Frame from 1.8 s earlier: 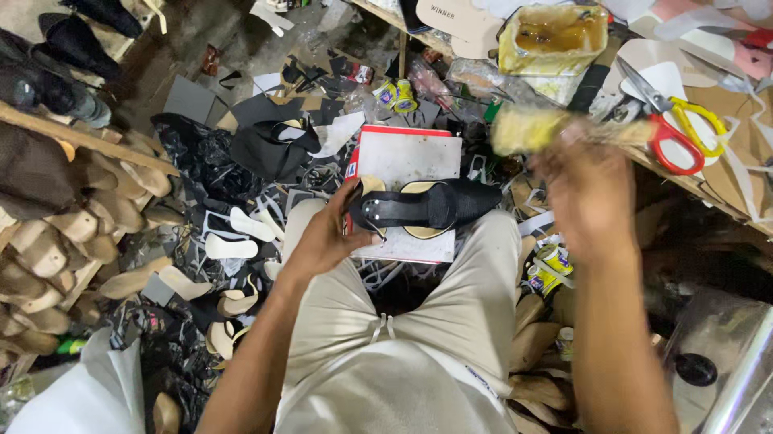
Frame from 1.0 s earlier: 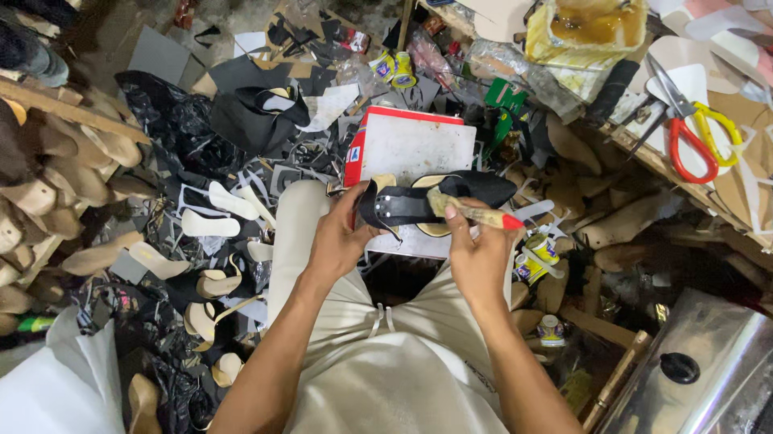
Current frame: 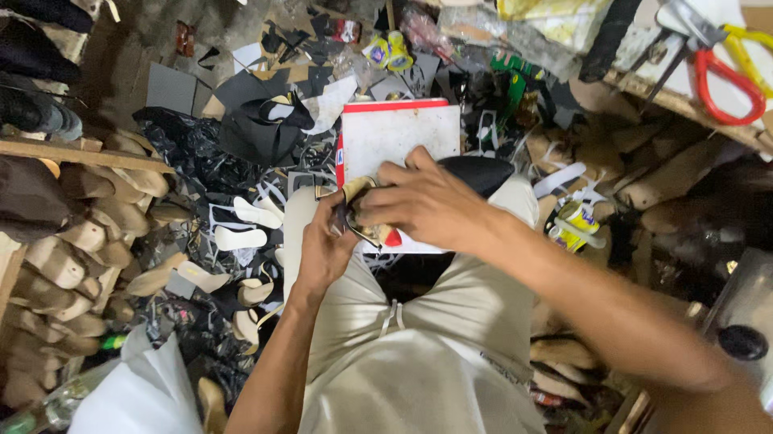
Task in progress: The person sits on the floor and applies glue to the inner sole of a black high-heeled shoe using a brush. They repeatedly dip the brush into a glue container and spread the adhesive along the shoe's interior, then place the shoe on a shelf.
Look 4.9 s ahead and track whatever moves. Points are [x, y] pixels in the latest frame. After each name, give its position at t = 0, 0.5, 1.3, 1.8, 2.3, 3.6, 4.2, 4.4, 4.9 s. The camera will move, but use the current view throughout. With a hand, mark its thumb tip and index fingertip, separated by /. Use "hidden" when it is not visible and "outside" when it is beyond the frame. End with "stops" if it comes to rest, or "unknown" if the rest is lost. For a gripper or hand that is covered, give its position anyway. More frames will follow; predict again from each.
black high-heeled shoe: [437, 187] [431, 189] [413, 195] [409, 202] [380, 201] [363, 240] [373, 200] [387, 185] [389, 186]
red-tipped glue brush: [384, 231] [381, 226] [415, 199] [427, 202] [531, 205] [416, 256] [575, 155] [493, 167] [445, 150]
left hand: [367, 224]/[350, 191] [367, 224]/[350, 192] [373, 224]/[353, 189] [371, 228]/[348, 192] [303, 151]/[337, 136] [300, 155]/[323, 139] [385, 256]/[350, 216] [399, 249]/[358, 209] [403, 249]/[366, 214]
right hand: [398, 225]/[368, 223] [400, 225]/[369, 222] [416, 216]/[397, 210] [428, 217]/[411, 213] [464, 217]/[474, 196] [388, 295]/[364, 278] [504, 174]/[511, 158] [437, 196]/[443, 180] [406, 181]/[423, 176]

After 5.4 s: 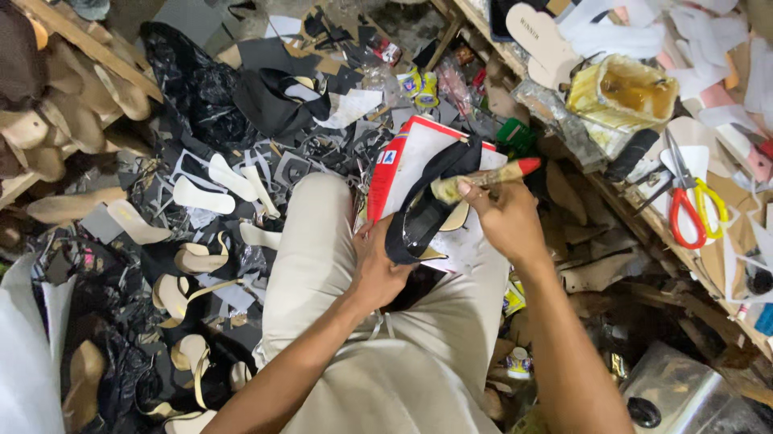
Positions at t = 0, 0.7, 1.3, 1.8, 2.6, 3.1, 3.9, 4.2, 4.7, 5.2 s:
black high-heeled shoe: [431, 199] [435, 197] [432, 200] [432, 201] [443, 203] [458, 204] [443, 165] [444, 189] [441, 200] [444, 200]
red-tipped glue brush: [486, 178] [472, 189] [474, 189] [657, 194] [614, 107] [620, 101] stops
white insole pad: hidden hidden hidden hidden hidden hidden [494, 206] [490, 221] [449, 194] [442, 179]
left hand: [418, 261]/[402, 214] [421, 258]/[406, 214] [414, 260]/[400, 216] [416, 262]/[398, 217] [414, 271]/[389, 207] [410, 246]/[387, 173] [407, 137]/[412, 116] [386, 127]/[417, 119] [443, 181]/[411, 127] [441, 160]/[424, 121]
right hand: [457, 189]/[463, 185] [454, 192]/[455, 180] [452, 198]/[462, 202] [610, 191]/[609, 180] [680, 87]/[675, 67] [725, 127]/[741, 91] [503, 201]/[501, 197] [493, 218]/[492, 208] [465, 190]/[473, 174] [457, 173]/[457, 167]

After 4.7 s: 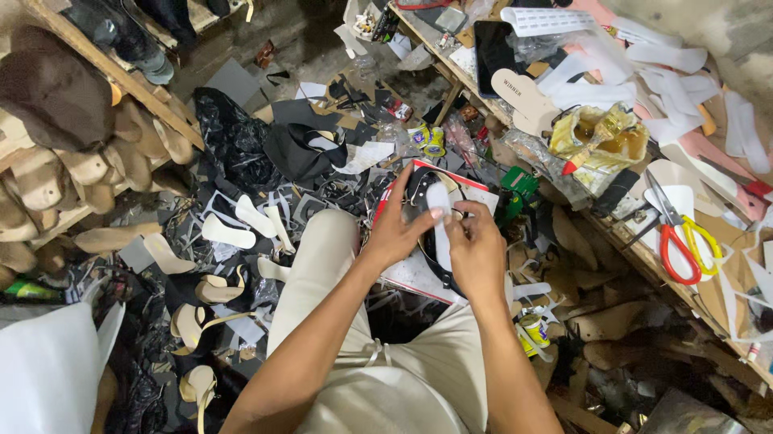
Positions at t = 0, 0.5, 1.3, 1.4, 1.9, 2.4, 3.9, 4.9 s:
black high-heeled shoe: [435, 229] [438, 230] [445, 232] [443, 234] [445, 232] [444, 232] [446, 235] [162, 223]
white insole pad: [441, 223] [435, 211] [438, 211] [437, 214] [437, 213] [436, 213] [440, 219] [177, 240]
left hand: [434, 211]/[408, 166] [434, 194]/[420, 161] [431, 188]/[420, 163] [430, 187]/[420, 161] [432, 189]/[421, 161] [439, 196]/[424, 162] [439, 192]/[424, 167] [213, 275]/[212, 260]
right hand: [454, 219]/[462, 205] [448, 206]/[449, 201] [440, 236]/[458, 206] [442, 238]/[459, 202] [444, 244]/[466, 214] [443, 245]/[462, 208] [443, 241]/[468, 208] [447, 209]/[441, 200]

